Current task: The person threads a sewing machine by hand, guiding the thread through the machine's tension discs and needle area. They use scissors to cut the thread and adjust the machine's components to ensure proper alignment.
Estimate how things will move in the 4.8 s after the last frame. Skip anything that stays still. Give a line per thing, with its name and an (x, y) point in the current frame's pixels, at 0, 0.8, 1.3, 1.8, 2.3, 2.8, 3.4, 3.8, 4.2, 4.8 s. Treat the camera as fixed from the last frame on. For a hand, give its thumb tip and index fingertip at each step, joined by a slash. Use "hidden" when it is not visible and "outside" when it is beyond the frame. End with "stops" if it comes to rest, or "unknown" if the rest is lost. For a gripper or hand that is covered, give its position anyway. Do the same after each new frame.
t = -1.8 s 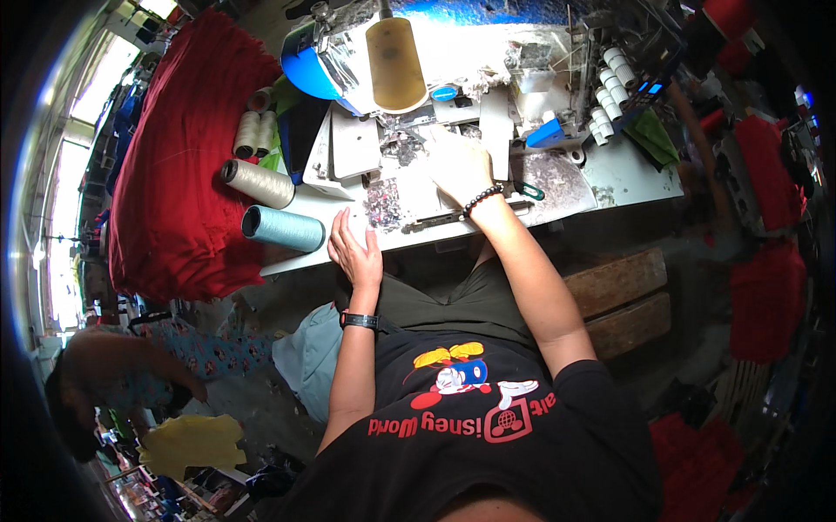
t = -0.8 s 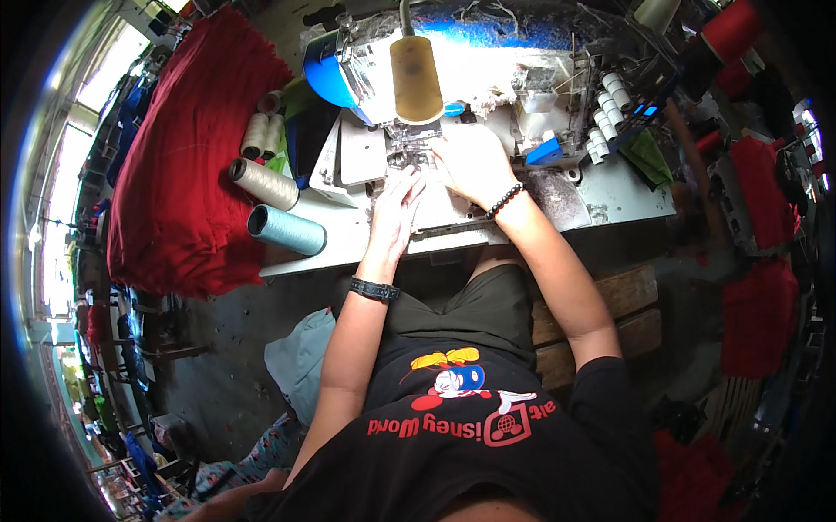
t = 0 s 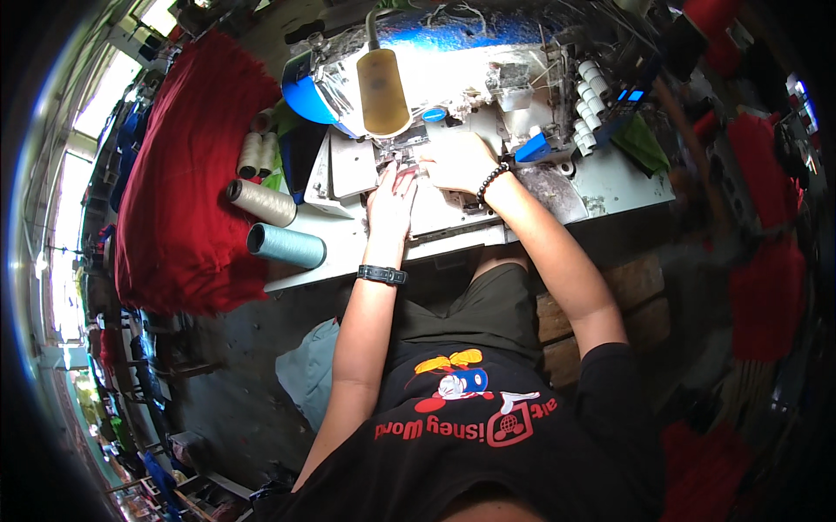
metal tweezers: (413, 162) (506, 226) hidden hidden hidden hidden (446, 183) (400, 171) (396, 179) (403, 172)
thin white thread strand: hidden hidden hidden hidden hidden (447, 256) (441, 285) (441, 292) stops
left hand: (391, 169)/(396, 162) (407, 227)/(407, 215) (408, 245)/(411, 240) (413, 240)/(417, 236) (417, 246)/(422, 243) (446, 285)/(453, 283) (442, 335)/(449, 333) stops
right hand: (427, 164)/(433, 165) (538, 231)/(537, 227) (623, 97)/(620, 96) (608, 101)/(605, 101) (606, 111)/(602, 112) (646, 131)/(640, 125) (459, 210)/(458, 202) (409, 190)/(412, 185) (403, 193)/(406, 188) (417, 185)/(422, 183)

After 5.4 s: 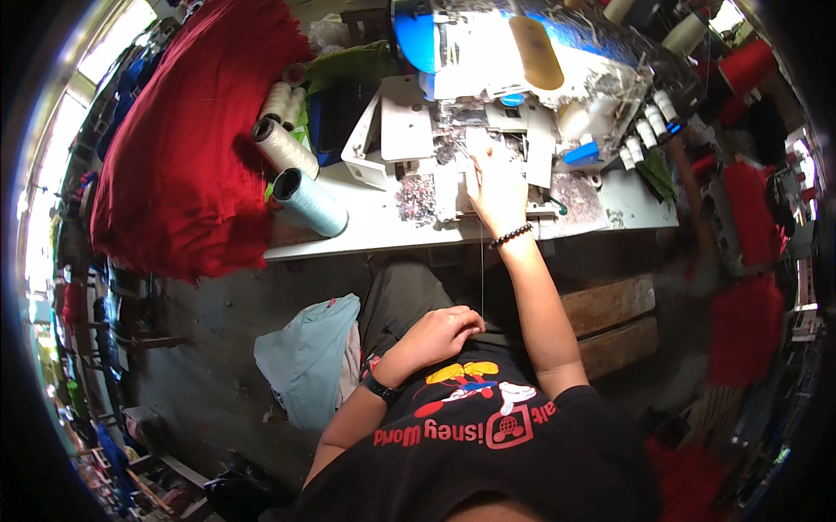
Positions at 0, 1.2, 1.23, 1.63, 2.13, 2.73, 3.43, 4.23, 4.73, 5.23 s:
metal tweezers: (466, 151) hidden hidden hidden (466, 173) (487, 227) (620, 287) (544, 214) (501, 228) (469, 284)
thin white thread strand: (482, 274) (487, 278) (488, 278) (486, 278) (486, 279) (477, 307) (552, 300) (476, 218) (450, 224) (422, 310)
left hand: (472, 331)/(479, 327) (482, 332)/(485, 330) (483, 331)/(486, 329) (480, 334)/(483, 332) (479, 337)/(484, 334) (458, 373)/(470, 366) (528, 312)/(527, 304) (446, 217)/(425, 174) (406, 202)/(385, 171) (383, 294)/(390, 270)
right hand: (472, 164)/(476, 156) (471, 152)/(480, 154) (470, 154)/(479, 155) (481, 156)/(483, 156) (467, 178)/(473, 172) (489, 242)/(469, 248) (601, 299)/(583, 315) (520, 220)/(498, 218) (483, 224)/(467, 226) (463, 282)/(453, 280)

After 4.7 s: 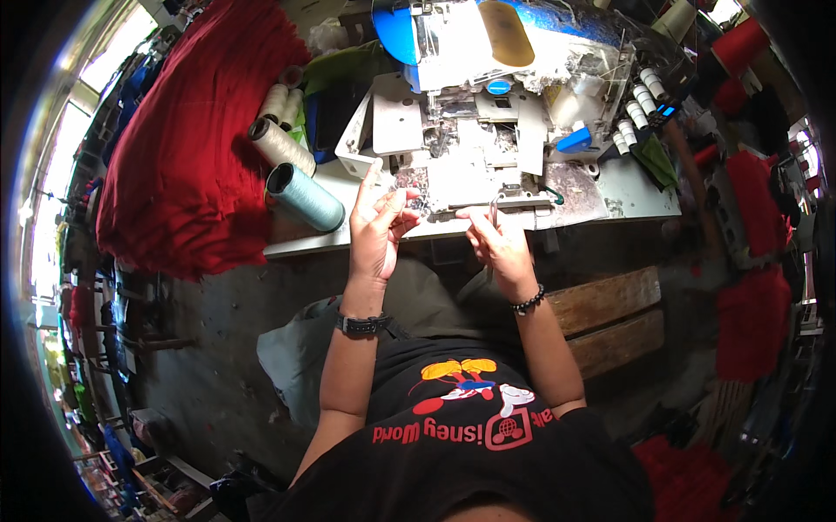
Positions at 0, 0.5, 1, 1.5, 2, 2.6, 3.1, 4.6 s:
metal tweezers: (494, 217) (462, 273) (478, 244) (525, 232) (518, 234) (518, 245) (511, 264) (506, 199)
thin white thread strand: (441, 214) (415, 300) (447, 227) (491, 213) (483, 213) (490, 215) (486, 225) (470, 191)
left hand: (397, 193)/(377, 164) (375, 284)/(384, 262) (439, 273)/(441, 267) (264, 311)/(253, 302) (220, 311)/(218, 310) (206, 319)/(200, 320) (212, 299)/(214, 310) (467, 220)/(468, 177)
right hand: (474, 213)/(459, 215) (456, 272)/(445, 269) (453, 245)/(442, 260) (503, 229)/(499, 242) (496, 230)/(493, 241) (495, 238)/(492, 249) (488, 254)/(482, 262) (483, 193)/(468, 187)

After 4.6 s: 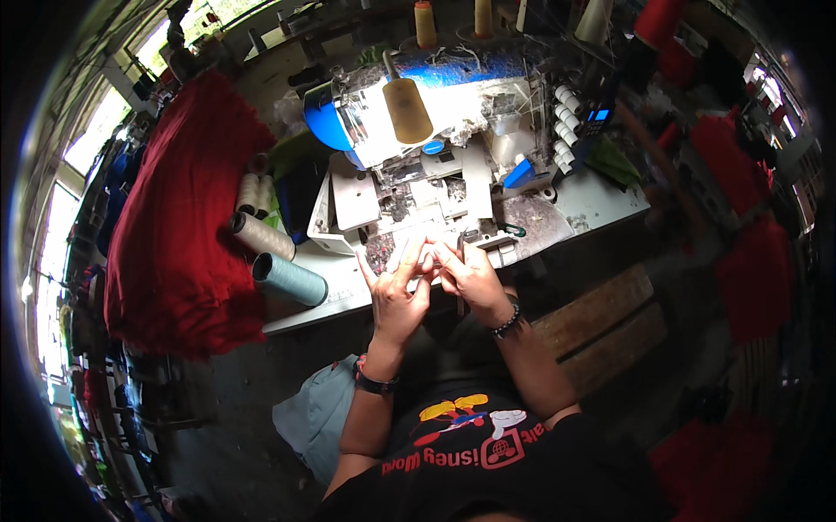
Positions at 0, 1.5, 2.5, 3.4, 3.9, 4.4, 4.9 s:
metal tweezers: (461, 248) (426, 280) (417, 265) (415, 261) (411, 231) (407, 206) (405, 185)
thin white thread strand: (427, 248) (406, 268) (403, 270) (409, 256) hidden hidden hidden
left hand: (431, 275)/(422, 236) (391, 269)/(397, 265) (375, 268)/(382, 265) (377, 259)/(387, 250) (359, 279)/(353, 268) (371, 283)/(354, 268) (375, 283)/(356, 267)
right hand: (438, 247)/(425, 245) (407, 285)/(400, 284) (427, 268)/(426, 246) (424, 259)/(424, 249) (418, 190)/(426, 191) (414, 190)/(421, 191) (410, 189)/(418, 191)

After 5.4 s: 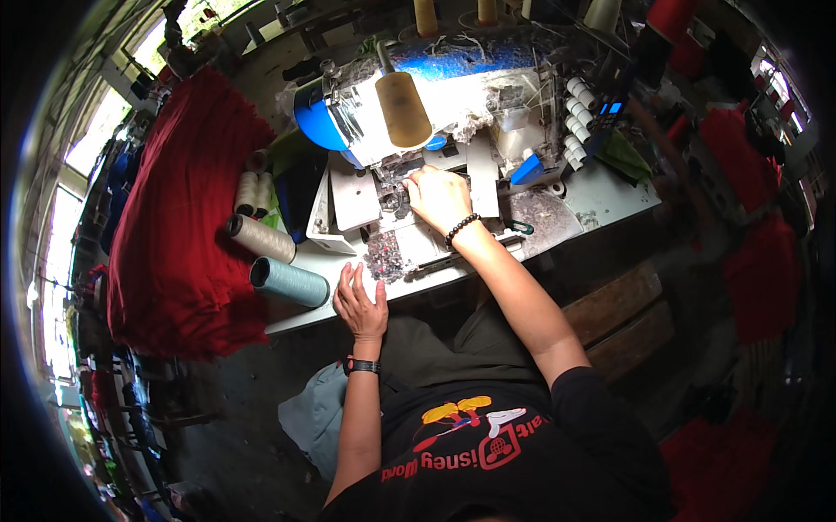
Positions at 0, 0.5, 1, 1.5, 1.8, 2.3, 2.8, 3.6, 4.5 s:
metal tweezers: (401, 179) (410, 179) (420, 180) (421, 314) (433, 322) (515, 242) (503, 219) (444, 265) (459, 206)
white hinged machine front cover: (436, 248) (436, 248) (436, 248) (436, 248) (436, 248) (436, 248) (436, 248) (434, 248) (432, 199)
narrow white machine guard plate: (483, 176) (483, 176) (483, 176) (483, 176) (483, 176) (483, 176) (482, 178) (454, 157) hidden
left hand: (381, 283)/(359, 266) (381, 283)/(359, 266) (376, 285)/(353, 268) (370, 240)/(404, 235) (406, 256)/(411, 247) (362, 263)/(366, 256) (399, 287)/(404, 276) (397, 296)/(400, 286) (400, 296)/(403, 285)
right hand: (408, 182)/(418, 187) (404, 179)/(412, 181) (423, 184)/(431, 183) (437, 314)/(440, 310) (443, 326)/(448, 318) (517, 243)/(514, 224) (510, 205)/(497, 198) (445, 260)/(462, 259) (463, 200)/(469, 196)

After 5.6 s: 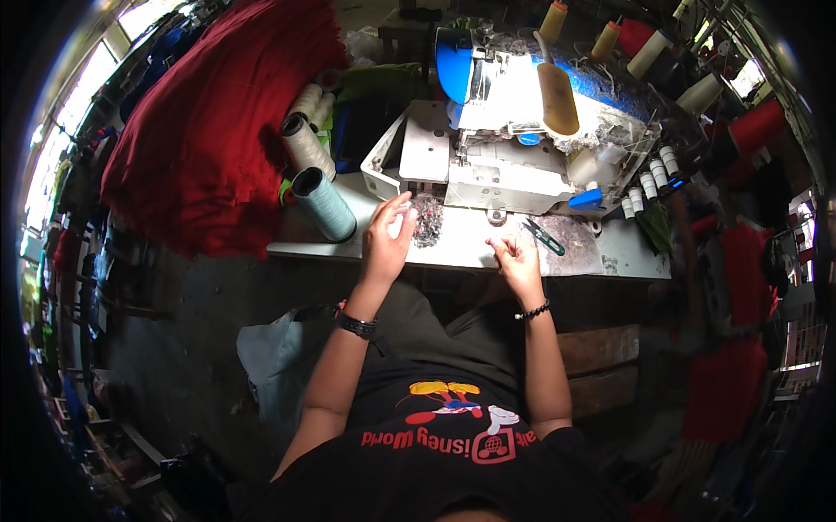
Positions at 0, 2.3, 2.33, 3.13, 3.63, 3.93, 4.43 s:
metal tweezers: (499, 245) (470, 222) (468, 221) (449, 213) (444, 232) (487, 236) (496, 237)
clump of multicolored lint: (427, 221) (427, 221) (427, 221) (421, 224) (416, 244) stops
left hand: (416, 218)/(413, 201) (506, 259)/(526, 260) (506, 259)/(526, 261) (500, 258)/(523, 261) (503, 260)/(523, 263) (501, 265)/(519, 268) (479, 273)/(476, 264)
right hand: (493, 244)/(486, 245) (477, 238)/(485, 234) (476, 237)/(485, 233) (457, 216)/(456, 223) (460, 232)/(462, 236) (493, 240)/(490, 245) (478, 249)/(479, 255)

